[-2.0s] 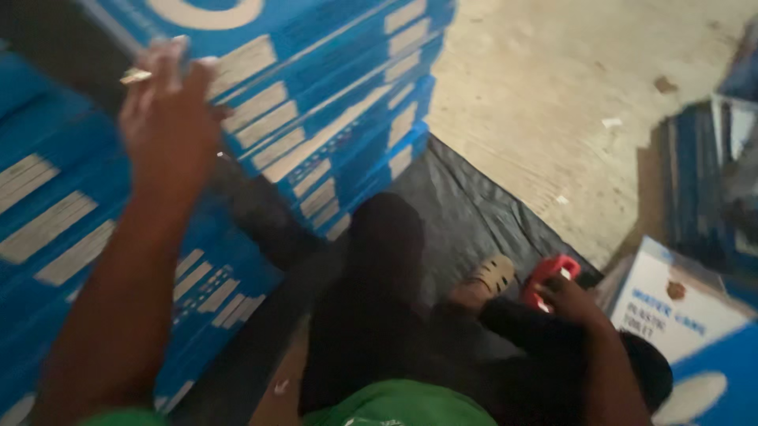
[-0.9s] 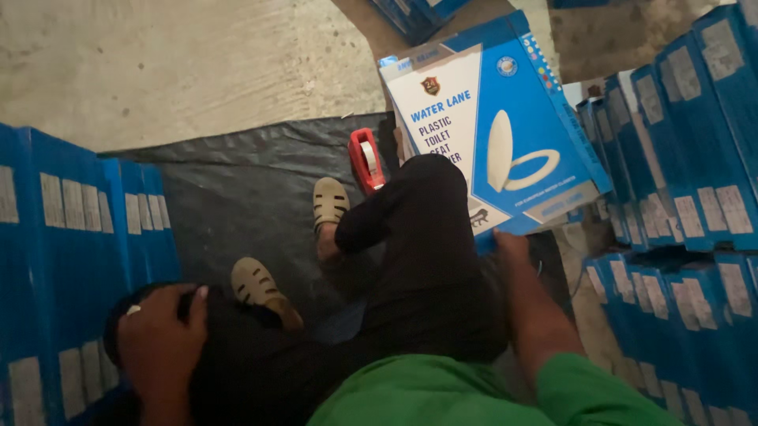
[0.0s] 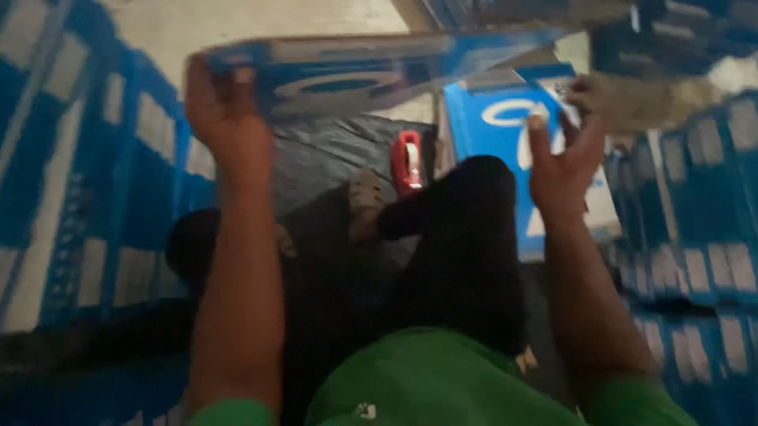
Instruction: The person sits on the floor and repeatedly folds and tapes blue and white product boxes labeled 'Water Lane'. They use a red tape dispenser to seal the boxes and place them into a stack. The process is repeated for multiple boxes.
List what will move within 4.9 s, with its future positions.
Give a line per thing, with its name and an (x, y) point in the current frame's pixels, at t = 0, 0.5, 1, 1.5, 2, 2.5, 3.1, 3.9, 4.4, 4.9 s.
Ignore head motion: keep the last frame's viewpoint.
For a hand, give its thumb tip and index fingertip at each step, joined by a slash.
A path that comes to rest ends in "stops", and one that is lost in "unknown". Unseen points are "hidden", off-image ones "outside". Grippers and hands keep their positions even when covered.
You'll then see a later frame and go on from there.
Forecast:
blue and white Water Lane box: (373, 77) (317, 128) (322, 143) (316, 143) (320, 142) (315, 137) (310, 130) (303, 142) (306, 145) (304, 154)
left hand: (260, 84)/(253, 76) (187, 138)/(169, 134) (207, 141)/(184, 129) (209, 123)/(158, 143) (212, 132)/(169, 135) (186, 138)/(160, 118) (213, 141)/(171, 128) (198, 172)/(186, 158) (212, 182)/(200, 174) (220, 199)/(208, 185)
right hand: (536, 124)/(565, 104) (422, 93)/(453, 49) (425, 101)/(438, 72) (425, 80)/(439, 76) (416, 85)/(436, 66) (405, 98)/(420, 71) (424, 89)/(406, 72) (404, 105)/(405, 70) (398, 153)/(389, 137) (389, 150)/(388, 131)

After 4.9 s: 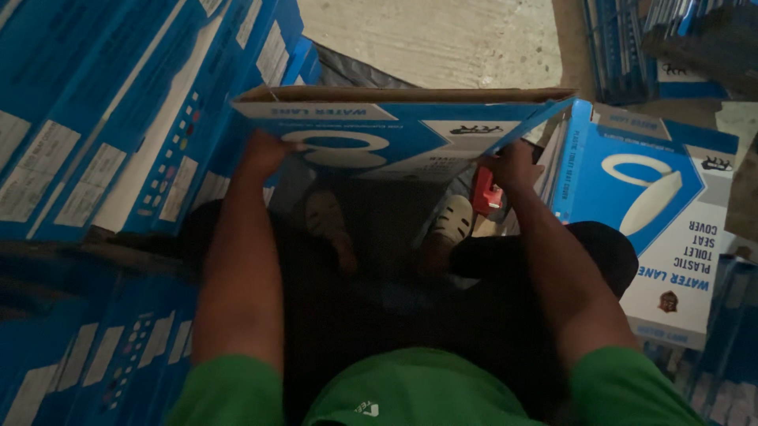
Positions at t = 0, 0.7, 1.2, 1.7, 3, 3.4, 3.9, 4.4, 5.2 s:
blue and white Water Lane box: (397, 134) (404, 118) (414, 121) (410, 129) (407, 126) (408, 133) (411, 138) (407, 140) (423, 141)
left hand: (303, 147)/(297, 128) (304, 113)/(267, 73) (311, 114)/(300, 84) (301, 101)/(292, 87) (303, 87)/(287, 67) (338, 106)/(324, 56) (357, 142)/(366, 85) (359, 135)/(381, 87) (434, 142)/(449, 83)
right hand: (480, 160)/(487, 141) (490, 153)/(508, 122) (525, 126)/(545, 105) (526, 115)/(537, 98) (434, 125)/(440, 98) (432, 130)/(438, 105) (434, 135)/(437, 108) (456, 139)/(479, 95) (468, 141)/(486, 94)

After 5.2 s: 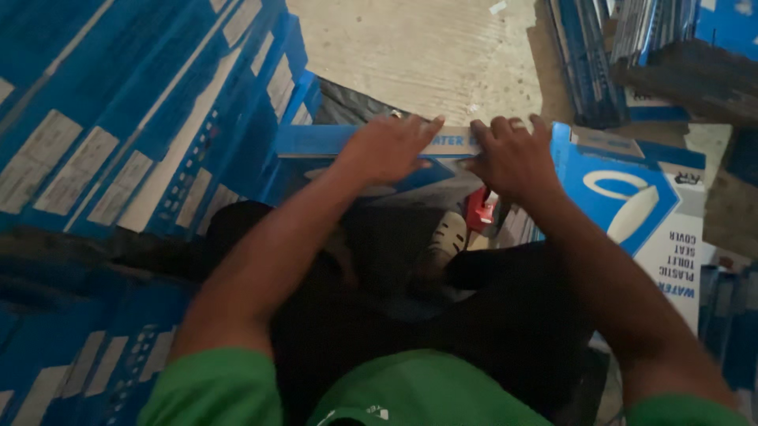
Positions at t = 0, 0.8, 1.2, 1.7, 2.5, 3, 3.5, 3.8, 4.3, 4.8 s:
blue and white Water Lane box: (420, 168) (404, 164) (399, 161) (405, 158) (436, 145) (435, 149) (441, 149) (439, 149) (432, 150) (425, 145)
left hand: (431, 169)/(443, 116) (438, 159)/(455, 127) (446, 152)/(468, 122) (448, 140)/(467, 117) (450, 135)/(464, 108) (453, 138)/(468, 112) (453, 135)/(468, 113) (455, 131)/(467, 112) (444, 133)/(443, 122) (450, 136)/(460, 117)
right hand: (463, 167)/(478, 125) (469, 159)/(475, 107) (489, 146)/(482, 109) (527, 148)/(541, 115) (485, 250)/(495, 245) (489, 231)/(489, 232) (496, 226)/(498, 231) (493, 229)/(490, 234) (483, 253)/(486, 254) (472, 258)/(470, 261)

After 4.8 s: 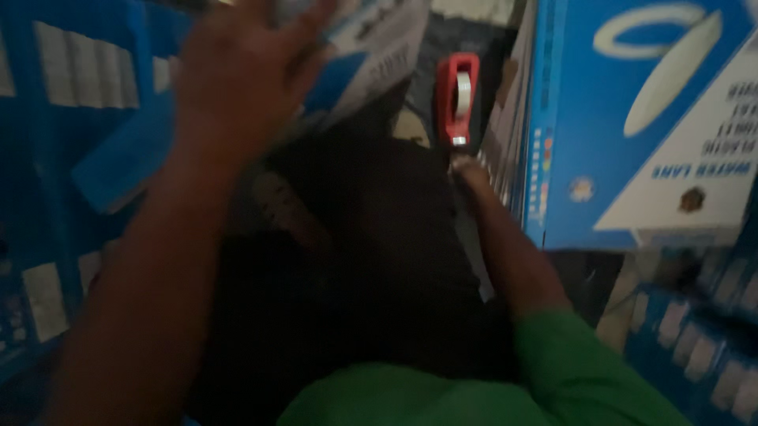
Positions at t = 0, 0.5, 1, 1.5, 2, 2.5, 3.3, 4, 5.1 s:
blue and white Water Lane box: (284, 83) (264, 90) (259, 100) (268, 98) (284, 106) (290, 115) (277, 55) (313, 48) (311, 60)
strip of clear tape: (458, 154) (470, 30) (421, 4) outside (427, 24) hidden hidden hidden hidden
left hand: (325, 50)/(329, 5) (335, 53)/outside (336, 62)/(377, 1) (354, 63)/outside (351, 87)/outside (364, 98)/outside (253, 95)/(242, 16) (266, 96)/(272, 25) (271, 93)/(273, 23)
right hand: (449, 162)/(448, 165) (495, 32)/(491, 25) outside/(434, 8) outside/(416, 6) (421, 34)/outside outside (501, 38)/(510, 24) (456, 127)/(457, 127) (468, 146)/(468, 144)

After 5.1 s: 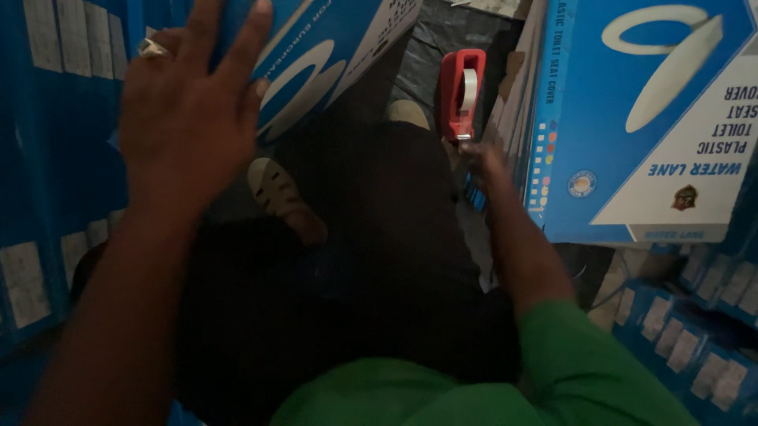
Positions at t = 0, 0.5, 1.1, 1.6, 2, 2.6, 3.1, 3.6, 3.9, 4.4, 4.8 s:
blue and white Water Lane box: (302, 53) (289, 62) (276, 31) (283, 52) (283, 44) (286, 45) (303, 19) (295, 64) (295, 63) (256, 86) (320, 58)
strip of clear tape: (464, 143) (462, 149) (431, 122) (347, 51) (319, 33) (317, 13) hidden hidden hidden hidden hidden
left hand: (256, 88)/(258, 10) (245, 88)/(247, 17) (258, 89)/(243, 32) (265, 98)/(245, 67) (268, 93)/(252, 77) (250, 85)/(262, 27) (274, 101)/(274, 34) (260, 92)/(255, 36) (249, 125)/(242, 59) (217, 150)/(177, 98) (239, 133)/(185, 88)
right hand: (468, 143)/(469, 140) (454, 144)/(457, 146) (429, 152)/(430, 150) (355, 57)/(354, 54) (322, 28)/(330, 33) (311, 14)/(330, 31) (351, 39)/(387, 3) (307, 55)/outside outside (475, 26)/outside (516, 156)/(517, 154)

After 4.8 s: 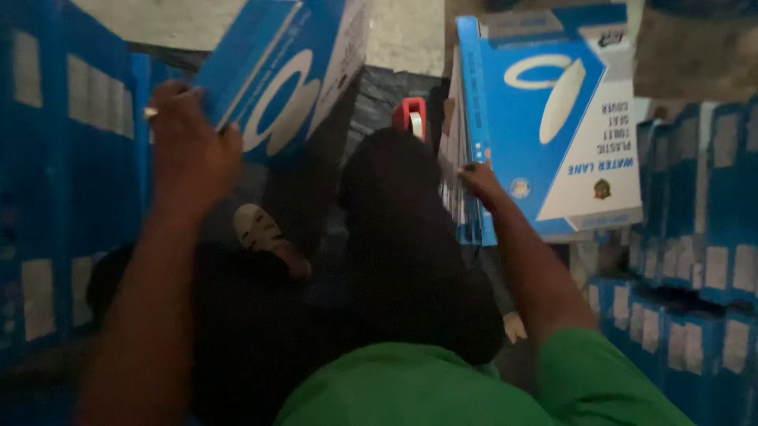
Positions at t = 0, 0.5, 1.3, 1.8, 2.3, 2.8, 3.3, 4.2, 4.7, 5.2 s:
blue and white Water Lane box: (290, 71) (294, 82) (285, 93) (278, 98) (278, 104) (264, 102) (269, 42) (253, 43) stops
strip of clear tape: hidden hidden hidden hidden (426, 179) (419, 177) (432, 75) (257, 99) (249, 102) (250, 102)
left hand: (230, 132)/(189, 95) (238, 136)/(213, 106) (239, 134)/(216, 109) (226, 143)/(209, 112) (223, 147)/(205, 112) (215, 141)/(195, 109) (242, 132)/(209, 92) (242, 133)/(194, 99) (245, 135)/(218, 125) (245, 136)/(214, 102)
right hand: (459, 166)/(459, 167) (418, 159)/(419, 160) (421, 154)/(427, 157) (429, 157)/(427, 154) (426, 179)/(427, 181) (422, 175)/(423, 177) (438, 79)/(431, 80) (263, 96)/(268, 105) (252, 96)/(260, 105) (250, 100)/(269, 114)

